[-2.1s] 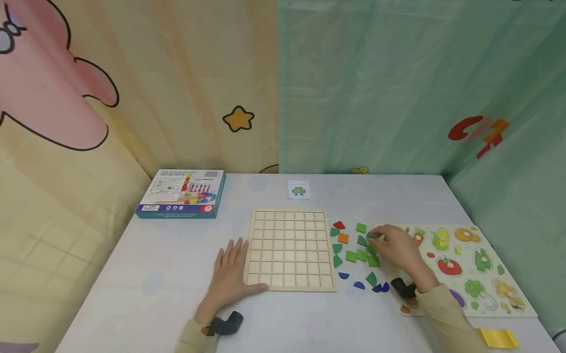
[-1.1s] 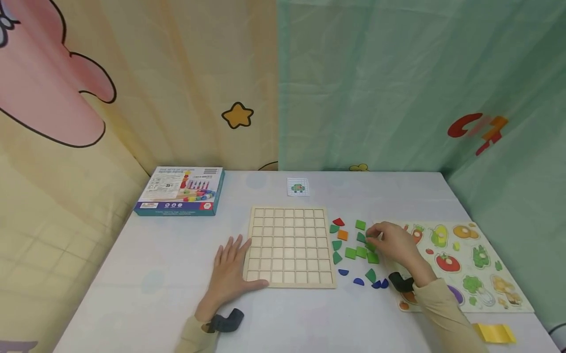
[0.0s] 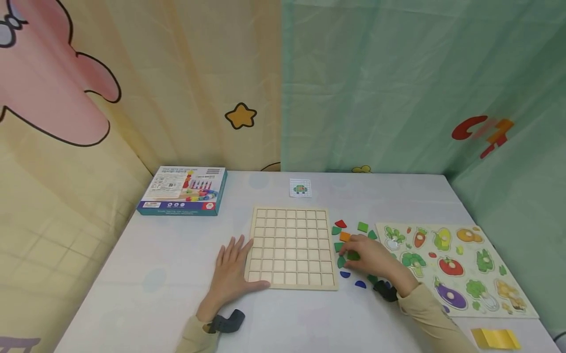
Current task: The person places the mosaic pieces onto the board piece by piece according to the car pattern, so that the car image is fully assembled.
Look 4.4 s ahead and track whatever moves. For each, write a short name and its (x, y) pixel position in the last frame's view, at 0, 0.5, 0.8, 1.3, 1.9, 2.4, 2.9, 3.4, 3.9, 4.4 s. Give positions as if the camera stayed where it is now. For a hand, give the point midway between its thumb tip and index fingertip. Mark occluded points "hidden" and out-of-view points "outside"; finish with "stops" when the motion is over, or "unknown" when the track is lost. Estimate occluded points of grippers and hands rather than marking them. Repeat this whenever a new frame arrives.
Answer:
dark green quarter-circle tile: (341, 262) (342, 262) (341, 261) (313, 234) (285, 231) stops
right hand: (341, 265) (343, 264) (342, 263) (310, 238) (284, 231) (279, 232) (279, 232) (280, 233) (318, 232) (358, 249)

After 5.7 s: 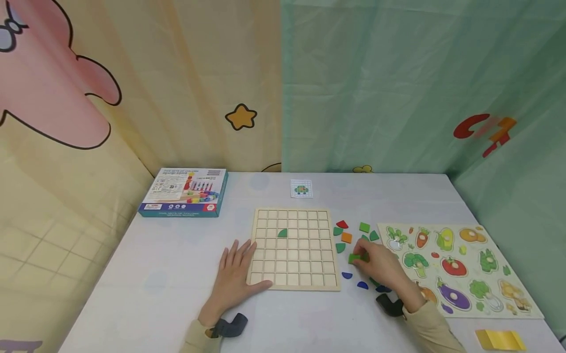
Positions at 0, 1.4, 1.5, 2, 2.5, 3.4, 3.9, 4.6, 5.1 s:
light green square tile: (355, 258) (292, 232) stops
right hand: (353, 261) (291, 234) (291, 233) (291, 232) (293, 234) (354, 230) (366, 241) stops

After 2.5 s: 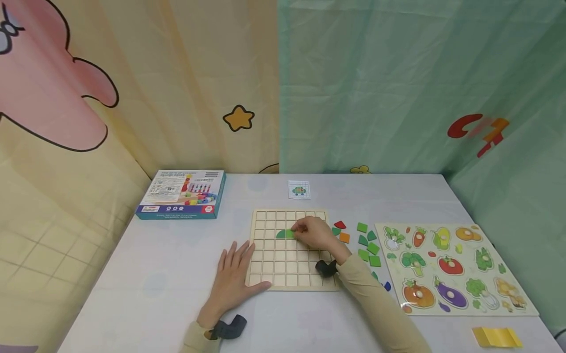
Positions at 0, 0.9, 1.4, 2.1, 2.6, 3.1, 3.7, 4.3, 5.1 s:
dark green quarter-circle tile: (363, 240) (363, 240) (363, 240) (362, 238) (362, 238) (354, 236) (318, 231) (302, 233) (300, 234)
right hand: (291, 234) (352, 230) (364, 241) (361, 242) (361, 243) (353, 239) (318, 232) (300, 234) (300, 235)

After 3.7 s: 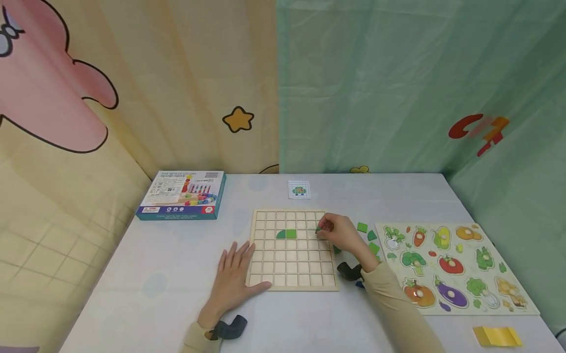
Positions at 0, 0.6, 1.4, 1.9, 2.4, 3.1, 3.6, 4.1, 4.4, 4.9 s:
dark green quarter-circle tile: (318, 231) (302, 233) stops
right hand: (318, 232) (300, 234) (300, 235) (301, 237) (320, 233) (363, 238) (358, 245) (337, 250) (338, 251) (342, 252)

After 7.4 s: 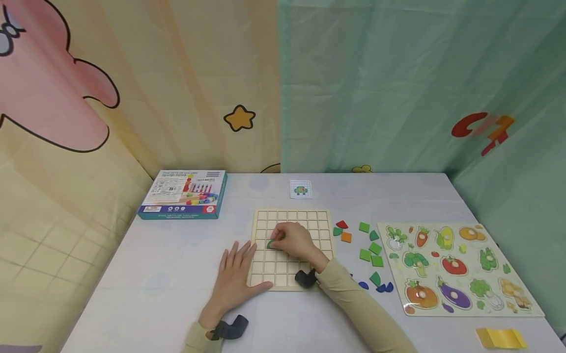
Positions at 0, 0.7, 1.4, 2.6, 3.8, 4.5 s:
light green square tile: (364, 227) (364, 227) (364, 227) (364, 227) (362, 231) (343, 230)
right hand: (269, 245) (269, 245) (280, 245) (368, 231) (365, 235) (341, 230)

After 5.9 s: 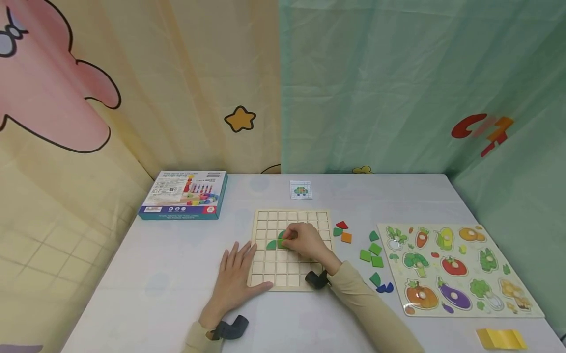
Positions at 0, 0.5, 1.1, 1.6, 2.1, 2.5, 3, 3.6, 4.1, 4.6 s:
orange square tile: (347, 237) (347, 237) (347, 237) (347, 237) (347, 237) (347, 237) (348, 236) (348, 241) (345, 245) (332, 244)
right hand: (280, 244) (280, 243) (281, 243) (284, 245) (320, 236) (341, 238) (344, 239) (346, 243) (344, 246) (329, 247)

